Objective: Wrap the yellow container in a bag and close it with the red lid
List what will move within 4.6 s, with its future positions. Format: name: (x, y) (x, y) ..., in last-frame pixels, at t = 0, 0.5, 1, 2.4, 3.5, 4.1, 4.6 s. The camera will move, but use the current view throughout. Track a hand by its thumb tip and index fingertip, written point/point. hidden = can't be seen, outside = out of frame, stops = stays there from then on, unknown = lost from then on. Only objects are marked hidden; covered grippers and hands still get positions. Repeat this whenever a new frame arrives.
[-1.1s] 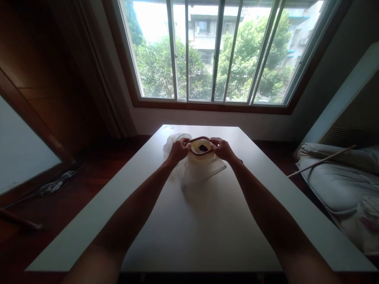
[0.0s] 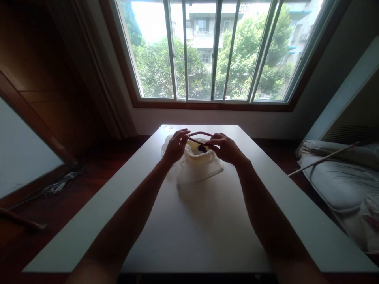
yellow plastic container: (200, 158) (200, 158) (200, 158) (194, 161) (131, 148) (156, 141) (155, 145)
red ring-shaped lid: (200, 140) (196, 144) (196, 147) (194, 149) (123, 136) (153, 132) (154, 133)
white plastic bag: (199, 168) (199, 168) (199, 168) (194, 171) (132, 155) (158, 145) (155, 151)
small purple object: (233, 160) (233, 160) (233, 160) (233, 160) (206, 156) (176, 149) (176, 154)
left hand: (187, 136)/(191, 134) (186, 145)/(187, 145) (192, 150)/(187, 150) (190, 151)/(189, 151) (133, 146)/(123, 144) (161, 138)/(152, 134) (185, 153)/(183, 155)
right hand: (208, 146)/(203, 145) (192, 153)/(188, 151) (204, 144)/(198, 143) (201, 144)/(195, 140) (208, 159)/(204, 156) (176, 153)/(175, 145) (205, 164)/(207, 167)

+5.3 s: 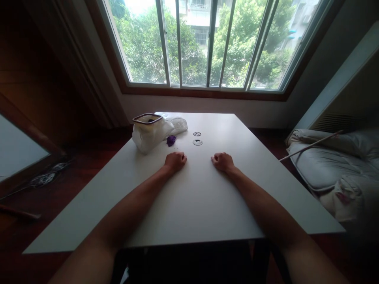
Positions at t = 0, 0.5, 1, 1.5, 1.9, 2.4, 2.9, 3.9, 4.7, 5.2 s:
yellow plastic container: (149, 130) (149, 130) (149, 130) (149, 130) (149, 130) (152, 130) (158, 132) (199, 134) (198, 138) (197, 139)
red ring-shaped lid: (147, 118) (147, 118) (147, 118) (147, 118) (147, 118) (148, 118) (155, 119) (199, 122) (198, 127) (197, 127)
white plastic bag: (149, 136) (149, 136) (149, 136) (149, 136) (149, 136) (153, 137) (160, 139) (200, 142) (198, 147) (197, 146)
left hand: (186, 156)/(183, 161) (186, 157)/(183, 161) (186, 156)/(183, 160) (183, 150)/(179, 155) (161, 124)/(159, 119) (158, 123)/(154, 122) (162, 123)/(159, 121) (195, 130)/(198, 129) (194, 132)/(195, 128) (186, 127)/(184, 125)
right hand: (212, 158)/(215, 161) (212, 156)/(216, 160) (212, 157)/(216, 160) (213, 156)/(215, 159) (213, 157)/(215, 159) (213, 157)/(215, 158) (212, 157)/(214, 158) (213, 120)/(212, 122) (209, 128)/(210, 126) (207, 128)/(208, 127)

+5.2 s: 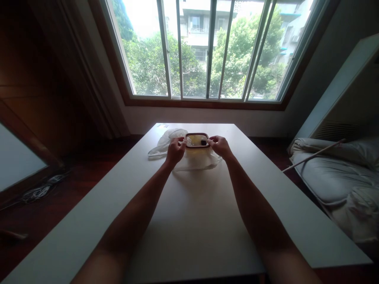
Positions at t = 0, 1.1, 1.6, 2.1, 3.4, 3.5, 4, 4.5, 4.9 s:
red ring-shaped lid: (197, 140) (195, 142) (195, 143) (194, 143) (194, 140) (194, 140) (195, 139) (196, 137) (206, 129)
left hand: (185, 141)/(184, 138) (197, 156)/(179, 135) (197, 155)/(188, 135) (198, 156)/(186, 137) (197, 158)/(182, 135) (197, 158)/(182, 135) (195, 152)/(184, 135) (196, 150)/(186, 140) (195, 150)/(189, 146)
right hand: (207, 141)/(208, 140) (201, 150)/(204, 150) (196, 150)/(195, 150) (196, 150)/(195, 151) (198, 142)/(196, 143) (198, 141)/(196, 143) (196, 143)/(195, 144) (198, 140)/(198, 141) (207, 135)/(207, 136)

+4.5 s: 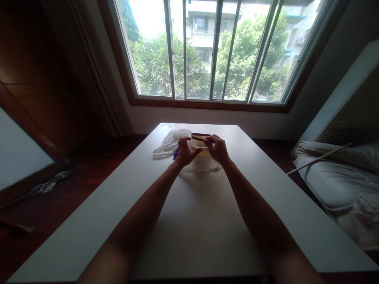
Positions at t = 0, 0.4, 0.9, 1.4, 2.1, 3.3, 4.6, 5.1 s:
red ring-shaped lid: (203, 137) (212, 130) (232, 148) (236, 155) stops
white plastic bag: (202, 163) (202, 161) (203, 161) (202, 162) (202, 159) (202, 156) (197, 155) (199, 149)
left hand: (201, 150)/(191, 140) (201, 150)/(194, 145) (201, 149)/(195, 146) (201, 149)/(195, 146) (194, 142)/(194, 144) (191, 138)/(188, 140) (184, 146)/(181, 147) (174, 139)/(171, 134)
right hand: (205, 140)/(204, 141) (213, 135)/(213, 136) (230, 150)/(230, 152) (230, 158)/(232, 159) (213, 142)/(212, 146) (218, 138)/(218, 136) (216, 165)/(216, 163) (225, 146)/(223, 147)

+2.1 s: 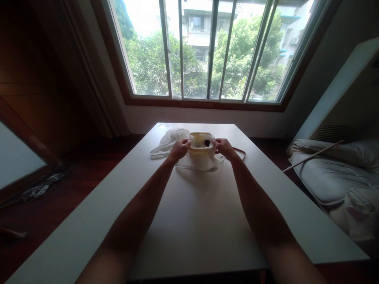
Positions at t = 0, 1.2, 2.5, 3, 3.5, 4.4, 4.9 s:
white plastic bag: (200, 159) (200, 155) (195, 154) (197, 149) (203, 137) (206, 142) (196, 134)
left hand: (192, 141)/(192, 143) (189, 137)/(186, 140) (182, 146)/(179, 147) (172, 139)/(169, 134) (189, 120)/(186, 112) (209, 135)/(217, 127) (183, 149)/(179, 133)
right hand: (211, 141)/(210, 145) (215, 137)/(215, 136) (214, 163)/(214, 162) (222, 145)/(220, 146) (224, 128)/(226, 124) (201, 142)/(204, 136) (204, 130)/(205, 133)

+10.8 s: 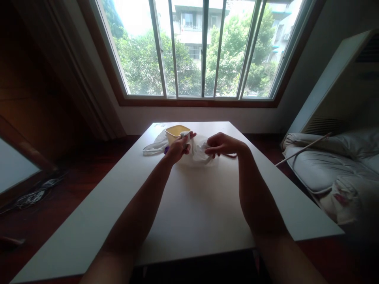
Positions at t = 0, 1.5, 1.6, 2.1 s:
left hand: (189, 135)/(193, 135) (204, 149)/(198, 138) (203, 150)/(197, 140) (195, 149)/(199, 141)
right hand: (207, 153)/(211, 153) (197, 137)/(199, 140) stops

